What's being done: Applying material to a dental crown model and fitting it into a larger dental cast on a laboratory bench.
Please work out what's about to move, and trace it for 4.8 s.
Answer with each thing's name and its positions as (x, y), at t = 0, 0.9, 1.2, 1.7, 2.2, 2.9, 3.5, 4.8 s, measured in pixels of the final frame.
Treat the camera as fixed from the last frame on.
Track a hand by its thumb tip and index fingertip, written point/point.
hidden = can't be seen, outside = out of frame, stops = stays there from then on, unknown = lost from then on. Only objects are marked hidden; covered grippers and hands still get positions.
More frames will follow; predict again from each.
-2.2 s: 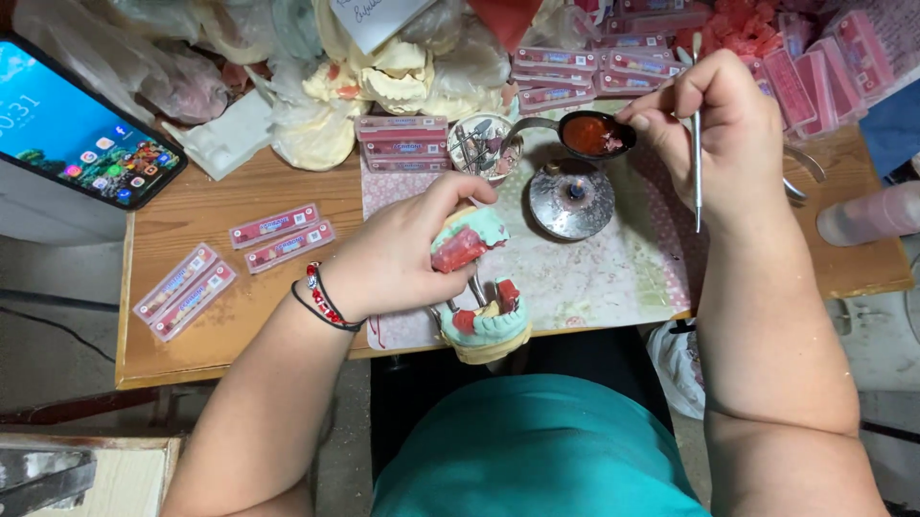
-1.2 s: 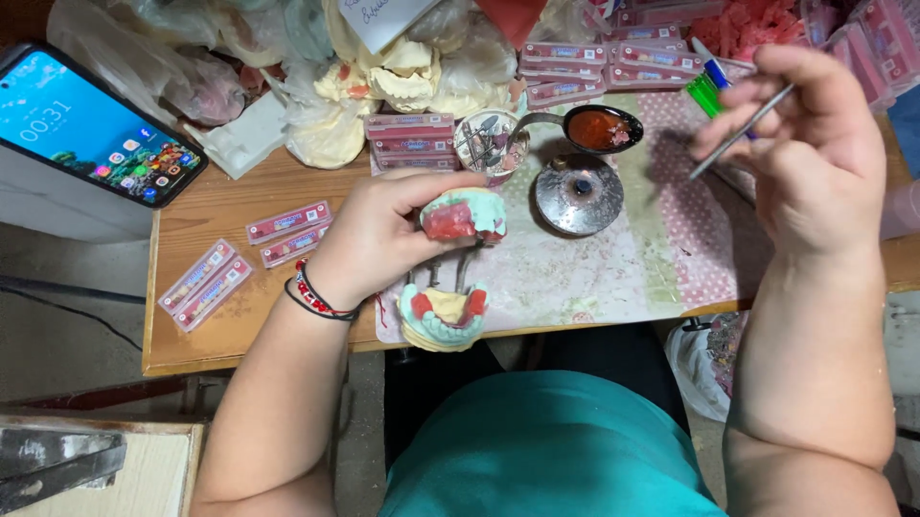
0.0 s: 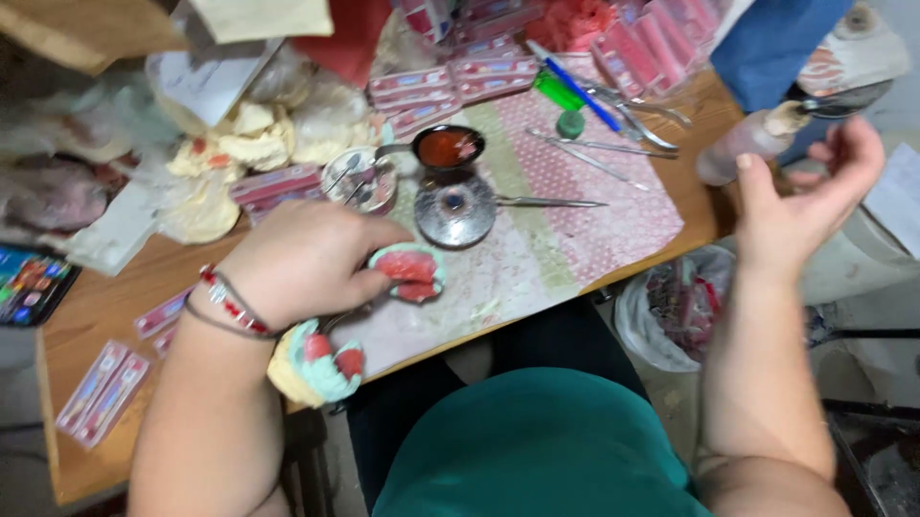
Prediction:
plastic alcohol torch bottle: (747, 145) (506, 281) (504, 281) (504, 285) (603, 225) (767, 142) stops
blue-handled knife: (578, 89) (578, 89) (578, 89) (578, 89) (578, 89) (578, 89) (578, 89) (605, 64)
left hand: (381, 270)/(408, 253) (388, 271)/(380, 260) (384, 270)/(386, 261) (392, 272)/(401, 263) (370, 278)/(400, 251) (382, 275)/(403, 264) (375, 282)/(401, 260) (371, 282)/(406, 255)
right hand: (746, 161)/(849, 125) (487, 324)/(503, 257) (480, 324)/(504, 255) (480, 328)/(504, 257) (579, 264)/(622, 195) (801, 174)/(835, 184) (615, 111)/(605, 100) (636, 81)/(661, 107)

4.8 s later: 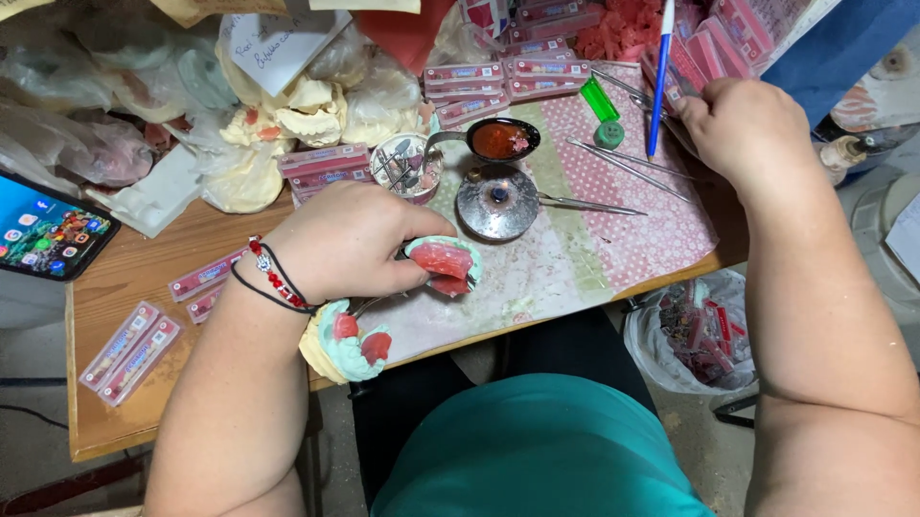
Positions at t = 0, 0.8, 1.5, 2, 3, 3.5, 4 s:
dental casts on hinged articulator: (392, 304) (393, 303) (391, 305) (389, 305) (387, 322) stops
blue-handled knife: (660, 79) (641, 88) (626, 109) stops
flat steel tweezers: hidden hidden hidden (535, 229) (492, 286) stops
left hand: (416, 268)/(449, 246) (419, 269)/(446, 248) (417, 268)/(442, 252) (415, 269)/(446, 250) (428, 295)/(436, 290) stops
right hand: (686, 99)/(706, 127) (680, 113)/(688, 111) (659, 107)/(666, 99) (559, 244)/(536, 223) (492, 307)/(542, 266) stops

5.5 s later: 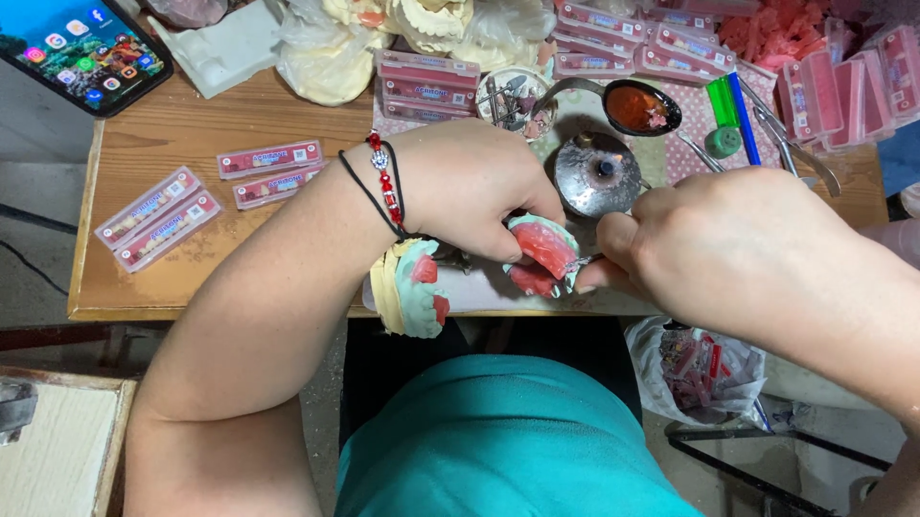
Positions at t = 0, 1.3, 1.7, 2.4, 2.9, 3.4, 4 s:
dental casts on hinged articulator: (470, 270) (472, 270) (474, 272) (455, 264) (445, 236) (466, 214) (271, 244)
flat steel tweezers: (584, 263) (583, 269) (621, 268) (784, 366) (837, 399) (771, 211) (740, 204)
left hand: (518, 253)/(539, 251) (522, 252)/(541, 252) (527, 255)/(544, 255) (499, 253)/(539, 232) (476, 223)/(515, 204) (491, 135)/(483, 125) (217, 173)/(196, 148)
right hand: (587, 277)/(655, 249) (589, 280)/(651, 254) (627, 277)/(691, 262) (860, 395)/(861, 434) (827, 397)/(823, 403) (802, 247)/(790, 236) (627, 279)/(613, 248)

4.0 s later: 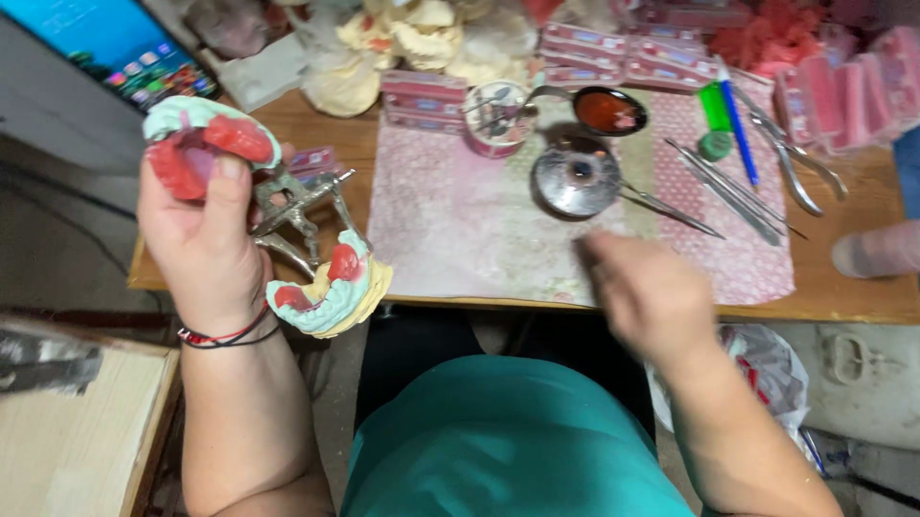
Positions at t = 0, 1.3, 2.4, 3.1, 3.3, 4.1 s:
dental casts on hinged articulator: (273, 215) (445, 215) (470, 241) stops
left hand: (230, 154)/(220, 138) (358, 178)/(431, 115) (490, 287)/(481, 183) stops
right hand: (607, 271)/(592, 241) (473, 297)/(515, 173) (479, 302)/(509, 193) stops

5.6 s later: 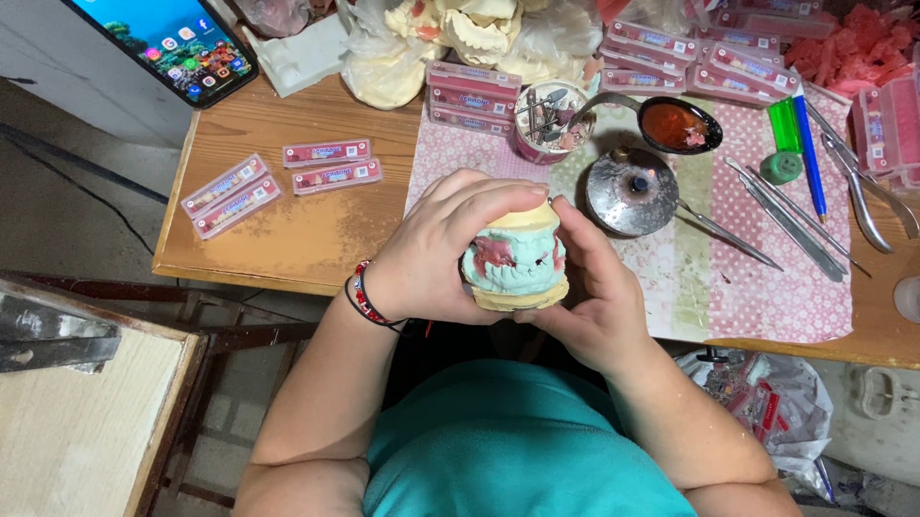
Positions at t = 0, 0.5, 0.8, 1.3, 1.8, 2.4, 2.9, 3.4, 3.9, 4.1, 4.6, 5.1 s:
dental casts on hinged articulator: (516, 257) (516, 256) (516, 256) (523, 246) (510, 225) stops
pink denture teeth case: (326, 152) (326, 152) (326, 152) (326, 152) (326, 152) (326, 152) (326, 152) (329, 156) (302, 242) (323, 254) (320, 255) (324, 249)
left hand: (531, 311)/(537, 199) (533, 312)/(536, 200) (534, 311)/(537, 195) (475, 286)/(531, 179) (477, 210)/(503, 138) (396, 247)/(410, 169) (270, 216)/(267, 187) (291, 171)/(309, 147) (284, 261)/(292, 240) (308, 267)/(317, 252) (329, 266)/(321, 244) (331, 265)/(319, 233)
right hand: (518, 321)/(561, 207) (517, 319)/(561, 206) (519, 317)/(563, 206) (531, 298)/(573, 196) (523, 294)/(571, 187) (539, 330)/(600, 211) (336, 377)/(319, 331) (298, 344)/(317, 270) (350, 280)/(320, 224) (353, 264)/(337, 231) (344, 247)/(338, 241) (359, 228)/(351, 232)

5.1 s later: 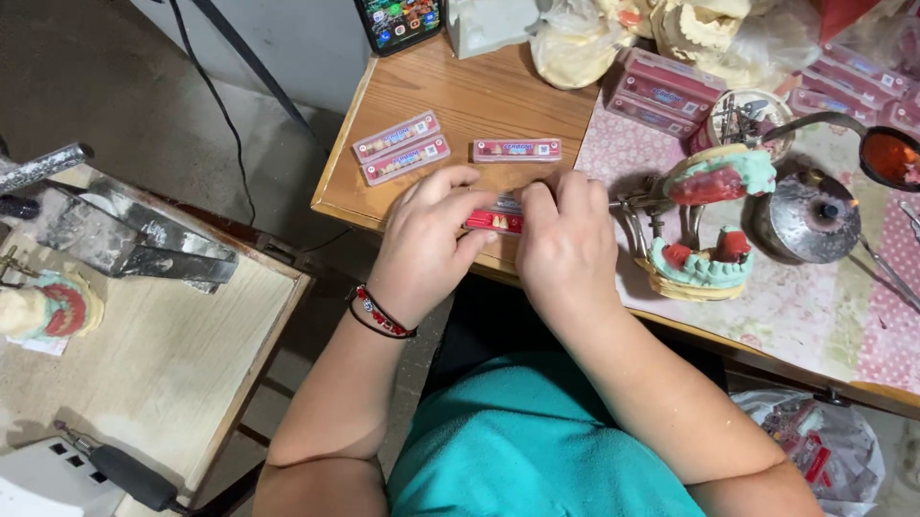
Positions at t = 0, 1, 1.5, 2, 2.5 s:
pink denture teeth case: (496, 217) (517, 187) (526, 182) (534, 150) (525, 161)
pink denture teeth case: (516, 149) (516, 149) (516, 149) (522, 116) (526, 128)
left hand: (494, 235)/(492, 201) (490, 196)/(481, 211) (496, 194)/(491, 194) (506, 154)/(501, 162) (477, 313)/(500, 298)
right hand: (536, 203)/(526, 206) (519, 246)/(523, 195) (472, 288)/(526, 195) (475, 287)/(526, 196) (487, 321)/(475, 310)

